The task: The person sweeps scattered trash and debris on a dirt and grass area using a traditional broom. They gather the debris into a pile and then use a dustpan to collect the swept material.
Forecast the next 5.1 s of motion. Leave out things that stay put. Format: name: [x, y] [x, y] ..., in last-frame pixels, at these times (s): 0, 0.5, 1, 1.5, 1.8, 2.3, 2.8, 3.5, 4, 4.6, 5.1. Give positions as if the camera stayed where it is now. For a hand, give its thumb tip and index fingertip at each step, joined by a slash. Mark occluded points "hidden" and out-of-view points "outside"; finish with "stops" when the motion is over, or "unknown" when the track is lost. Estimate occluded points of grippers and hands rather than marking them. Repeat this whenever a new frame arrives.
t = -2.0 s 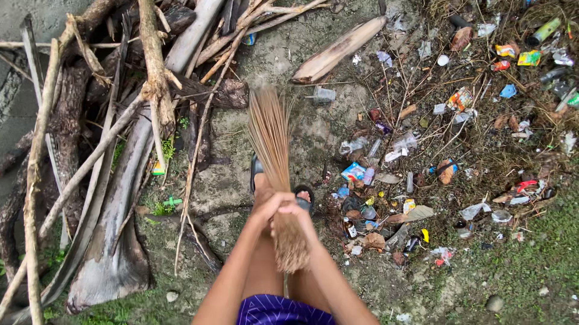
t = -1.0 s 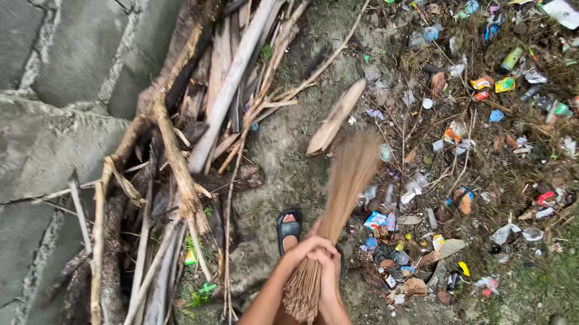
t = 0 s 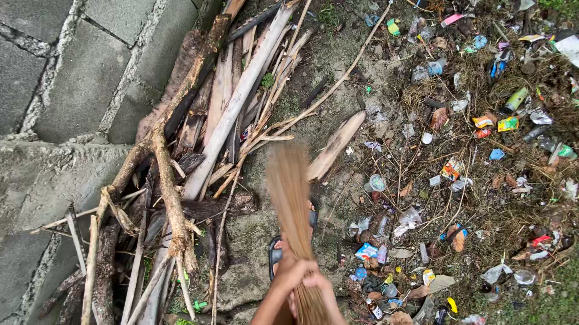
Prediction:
stick broom: [297, 235] [347, 212] [374, 213] [344, 194] [352, 171] [343, 159] [357, 129] [314, 111] [302, 103] [296, 110] [290, 116]
red and white Bingo wrapper: hidden hidden hidden hidden hidden hidden hidden hidden [261, 141] [281, 199] [273, 212]
left hand: [313, 268]/[293, 233] [345, 254]/[328, 212] [374, 244]/[357, 210] [358, 212]/[337, 189] [359, 197]/[335, 172] [255, 122]/[258, 120] [259, 118]/[262, 116] [248, 126]/[253, 128] [257, 118]/[257, 119] [273, 156]/[272, 155] [260, 172]/[258, 170]
right hand: [309, 281]/[295, 289] [333, 265]/[328, 259] [360, 249]/[353, 244] [345, 224]/[338, 227] [352, 217]/[348, 217] [363, 186]/[350, 195] [345, 156]/[341, 163] [304, 146]/[317, 139] [284, 143]/[303, 139] [279, 141]/[296, 135] [275, 142]/[287, 137]

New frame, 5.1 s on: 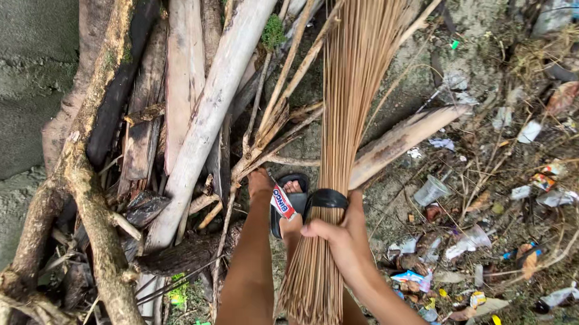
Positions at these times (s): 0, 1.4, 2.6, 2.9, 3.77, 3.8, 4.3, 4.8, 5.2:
stick broom: [339, 153] [519, 307] [465, 300] [504, 254] [537, 262] [530, 267] [574, 253] outside outside
red and white Bingo wrapper: [282, 203] [476, 122] [517, 86] stops
left hand: [266, 175]/[262, 172] outside outside/[389, 257] outside/[488, 254] outside/[570, 275] outside/[567, 286] outside/[578, 285] outside/[539, 239] outside
right hand: [309, 225]/[329, 196] outside outside outside/[402, 290] outside outside outside/[503, 306] outside/[571, 323] outside

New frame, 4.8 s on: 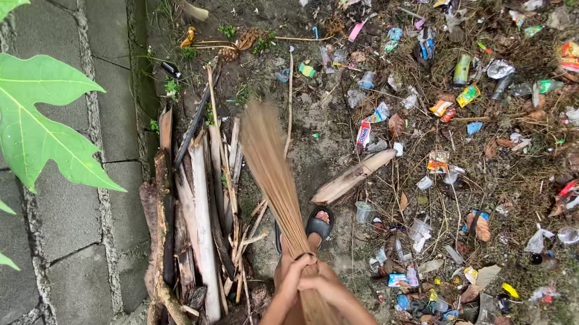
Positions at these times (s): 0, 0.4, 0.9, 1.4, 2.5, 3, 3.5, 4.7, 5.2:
stick broom: [289, 221] [299, 201] [297, 179] [291, 176] [259, 122] [247, 95] [252, 94] [316, 143] [320, 141]
left hand: [311, 255]/[299, 238] [308, 224]/[310, 217] [302, 198]/[307, 200] [304, 182]/[306, 178] [265, 135]/[269, 140] [257, 103]/[263, 108] [261, 106]/[260, 105] [325, 162]/[318, 147] [327, 163]/[322, 144]
right hand: [300, 277]/[296, 263] [296, 242]/[295, 237] [290, 233]/[296, 226] [284, 192]/[282, 193] [254, 144]/[254, 143] [250, 115]/[247, 119] [248, 110]/[249, 114] [306, 165]/[300, 168] [308, 166]/[305, 167]

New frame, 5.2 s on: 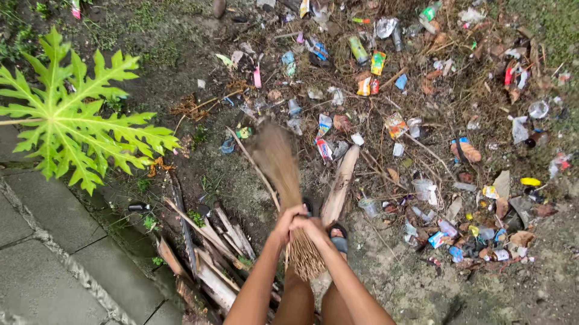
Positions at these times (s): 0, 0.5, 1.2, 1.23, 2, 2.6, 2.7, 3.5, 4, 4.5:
stick broom: [289, 199] [337, 197] [333, 224] [331, 225] [272, 190] [259, 178] [264, 172] [223, 156] [212, 165] [210, 137]
red and white Bingo wrapper: [324, 149] [330, 147] [339, 144] [336, 148] [315, 167] stops
left hand: [306, 216]/[293, 195] [355, 225]/[327, 194] [342, 246]/[338, 241] [338, 247]/[334, 242] [290, 199]/[280, 187] [275, 189]/[263, 176] [275, 190]/[270, 176] [235, 188]/[232, 175] [211, 181]/[218, 180] [219, 149]/[228, 154]
right hand: [294, 227]/[293, 226] [346, 242]/[341, 237] [333, 273]/[330, 266] [331, 276]/[328, 266] [282, 216]/[280, 219] [264, 197]/[260, 201] [266, 196]/[264, 196] [222, 207]/[226, 197] [196, 188]/[194, 190] [201, 160]/[201, 161]

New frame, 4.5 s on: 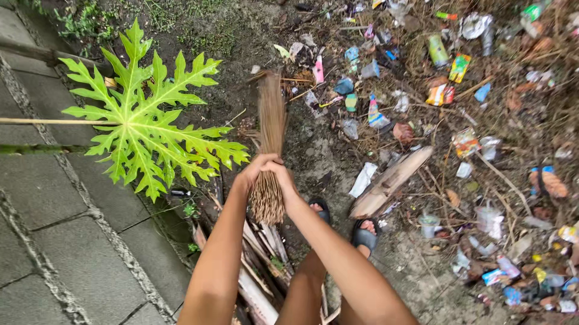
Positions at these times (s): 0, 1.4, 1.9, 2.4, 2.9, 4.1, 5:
stick broom: [270, 149] [327, 160] [347, 172] [420, 216] [399, 275] [547, 315] [468, 322]
red and white Bingo wrapper: [363, 180] [363, 180] [363, 180] [363, 180] [363, 180] [475, 150] [473, 144]
left hand: [276, 160]/[283, 165] [329, 205]/[317, 168] [340, 207]/[330, 181] [419, 237]/[411, 214] [420, 296]/[405, 275] outside/[539, 312] outside/[449, 295]
right hand: [261, 175]/[259, 174] [308, 216]/[314, 199] [329, 227]/[329, 215] [414, 250]/[405, 247] [414, 314]/[401, 308] outside outside

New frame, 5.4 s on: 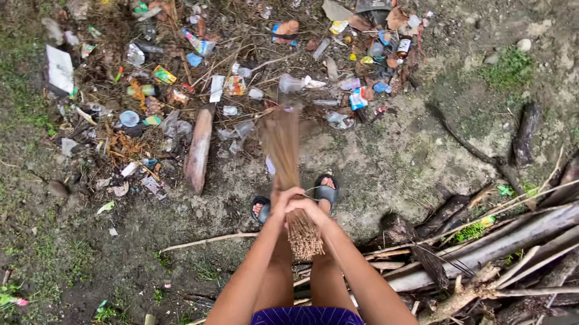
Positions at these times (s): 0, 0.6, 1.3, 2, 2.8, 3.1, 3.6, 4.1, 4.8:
stick broom: [289, 181] [354, 174] [371, 146] [358, 154] [343, 124] [424, 111] [456, 100] [478, 107] [465, 83]
left hand: [305, 197]/[290, 176] [361, 188]/[346, 165] [382, 159]/[365, 152] [371, 168]/[350, 155] [362, 150]/[331, 136] [451, 150]/[405, 125] [456, 118]/[460, 112] [529, 133]/[469, 119] [504, 111]/[461, 102]
right hand: [293, 208]/[288, 210] [353, 196]/[343, 197] [375, 165]/[364, 168] [371, 182]/[362, 188] [367, 167]/[359, 157] [453, 171]/[433, 158] [456, 113]/[441, 118] [522, 159]/[495, 158] [524, 130]/[486, 120]

